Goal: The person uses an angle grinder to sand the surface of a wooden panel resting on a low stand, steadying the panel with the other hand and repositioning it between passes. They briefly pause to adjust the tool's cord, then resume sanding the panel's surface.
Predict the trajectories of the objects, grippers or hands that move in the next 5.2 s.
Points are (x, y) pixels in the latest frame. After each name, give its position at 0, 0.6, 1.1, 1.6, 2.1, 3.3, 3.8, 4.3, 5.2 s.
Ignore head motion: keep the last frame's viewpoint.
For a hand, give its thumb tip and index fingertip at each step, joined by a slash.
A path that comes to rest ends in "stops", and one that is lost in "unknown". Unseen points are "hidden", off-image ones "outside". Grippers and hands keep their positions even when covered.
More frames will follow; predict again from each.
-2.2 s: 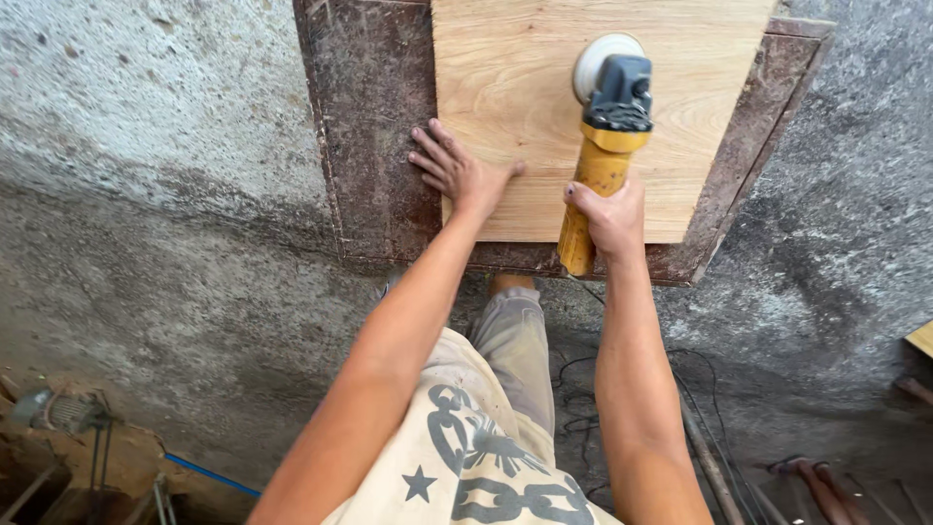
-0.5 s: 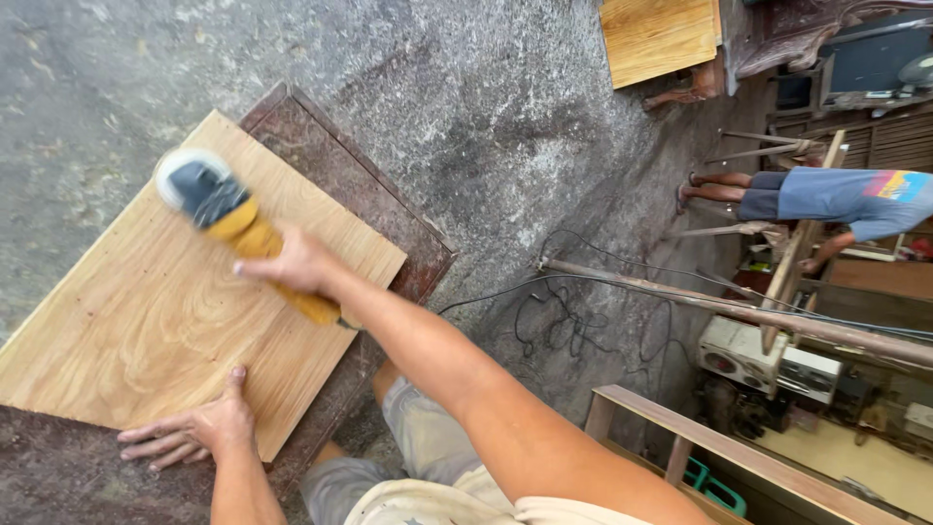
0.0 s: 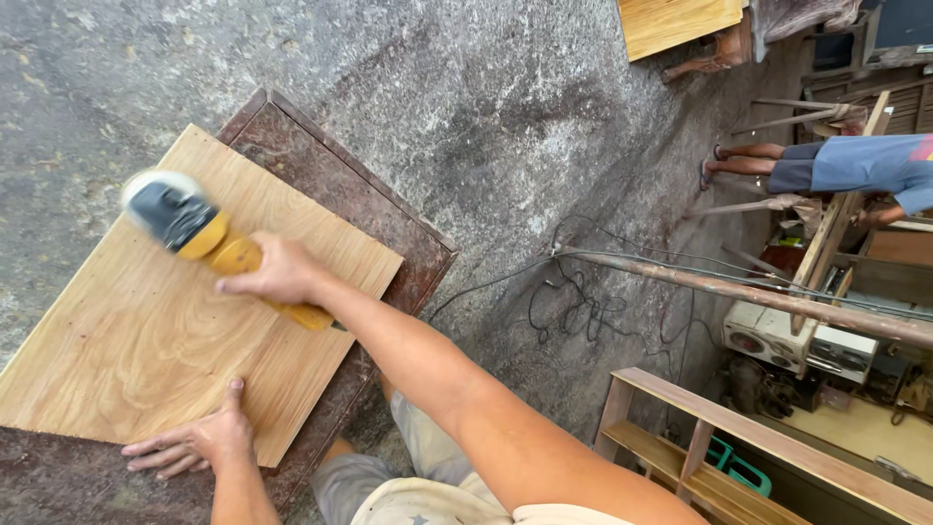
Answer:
yellow angle grinder: (219, 245) (224, 238) (243, 225) (115, 390) (130, 330) (252, 231) (131, 407) (227, 286) (271, 241)
light wooden panel: (197, 306) (200, 305) (191, 313) (178, 316) (162, 333) (188, 329) (182, 317) (199, 318) (212, 313)
left hand: (244, 367)/(105, 458) (229, 366)/(75, 452) (222, 362)/(66, 452) (186, 389)/(42, 484) (203, 380)/(62, 476) (214, 371)/(64, 469) (173, 393)/(51, 477) (224, 368)/(75, 461) (232, 362)/(79, 449)
right hand: (225, 290)/(240, 260) (214, 273)/(219, 260) (215, 248)/(224, 228) (137, 424)/(131, 388) (142, 364)/(146, 345) (238, 268)/(238, 247) (151, 439)/(138, 396) (234, 320)/(237, 303) (244, 264)/(254, 252)

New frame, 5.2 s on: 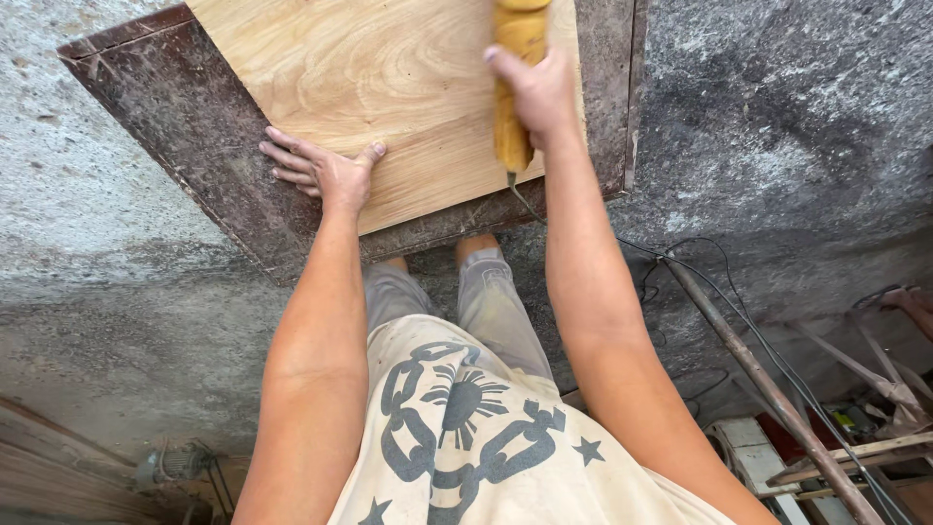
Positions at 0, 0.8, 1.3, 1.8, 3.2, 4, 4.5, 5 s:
yellow angle grinder: (519, 44) (495, 116) (309, 161) (372, 125) (511, 81) (513, 72) (558, 75) (545, 291)
light wooden panel: (408, 73) (400, 95) (395, 106) (402, 106) (388, 50) (410, 57) (412, 59) (416, 86)
left hand: (391, 132)/(243, 106) (361, 148)/(220, 112) (331, 200)/(224, 156) (339, 205)/(265, 148) (359, 216)/(264, 152) (395, 142)/(274, 36) (399, 141)/(289, 18) (480, 413)/(504, 411)
right hand: (483, 48)/(491, 43) (465, 141)/(473, 126) (299, 197)/(321, 163) (342, 151)/(355, 128) (484, 113)/(507, 96) (476, 94)/(487, 72) (528, 68)/(531, 70) (529, 264)/(511, 260)

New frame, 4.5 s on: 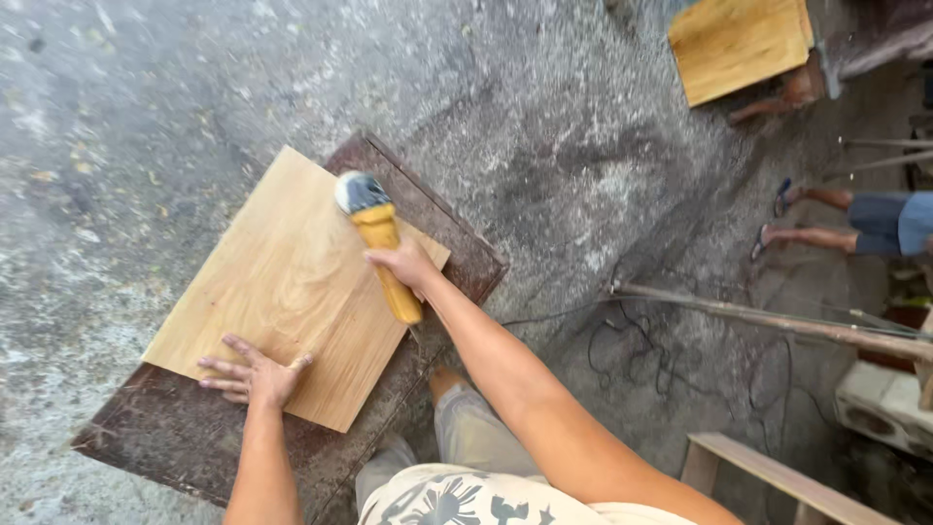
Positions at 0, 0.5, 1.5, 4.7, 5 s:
yellow angle grinder: (379, 241) (447, 355) (569, 365) (693, 320) (674, 340)
left hand: (320, 343)/(210, 320) (477, 481)/(484, 461) outside outside outside
right hand: (357, 249)/(365, 249) (431, 348)/(424, 356) (586, 341)/(549, 351) (684, 324)/(641, 320) (686, 329)/(642, 323)

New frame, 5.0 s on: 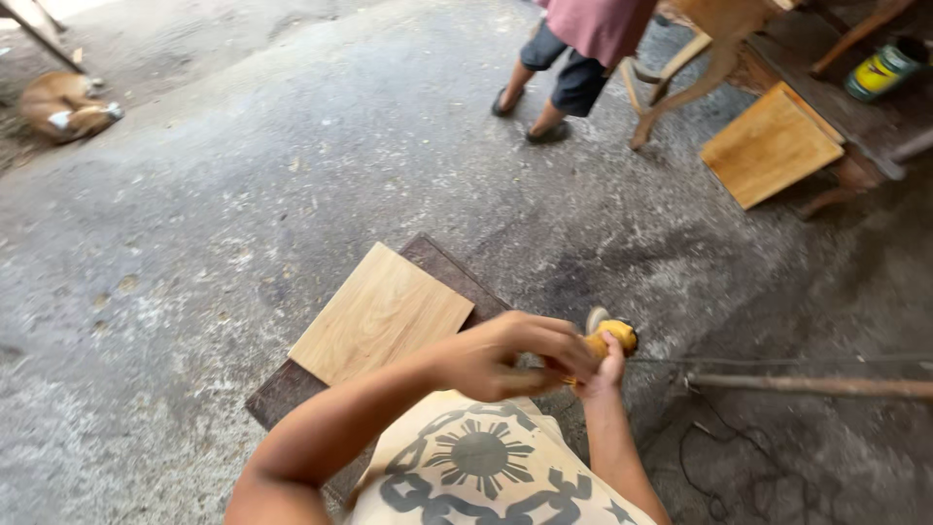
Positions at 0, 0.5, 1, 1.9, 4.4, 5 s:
yellow angle grinder: (601, 344) (572, 337) (507, 324) (423, 349) (378, 379) (418, 353)
left hand: (555, 386)/(586, 384) (480, 385)/(484, 366) (517, 394)/(525, 362) (426, 417)/(433, 392) unknown
right hand: (606, 333)/(576, 332) (580, 323)/(559, 329) (495, 333)/(494, 336) (413, 361)/(415, 361) (375, 391)/(382, 376) (410, 369)/(419, 363)

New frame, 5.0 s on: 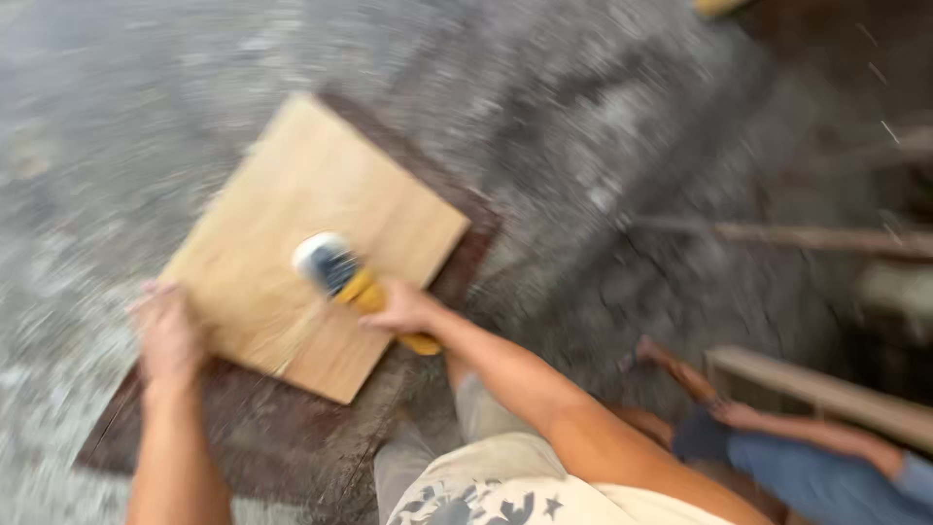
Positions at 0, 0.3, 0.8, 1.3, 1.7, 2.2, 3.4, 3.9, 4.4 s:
yellow angle grinder: (362, 290) (363, 299) (386, 264) (400, 221) (368, 242) (383, 270) (376, 292) (331, 372) (328, 354)
light wooden panel: (313, 251) (333, 248) (336, 240) (325, 239) (331, 244) (328, 245) (318, 243) hidden hidden
left hand: (217, 304)/(173, 264) (252, 311)/(178, 264) (271, 317)/(181, 264) (254, 328)/(181, 279) (255, 322)/(150, 262) (256, 324)/(150, 264) (212, 267)/(204, 251) unknown
right hand: (359, 323)/(365, 301) (372, 327)/(371, 297) (388, 288)/(394, 262) (389, 247)/(401, 232) (372, 272)/(378, 248) (389, 297)/(397, 270) (379, 326)/(376, 295) (337, 403)/(339, 371) (325, 386)/(332, 358)

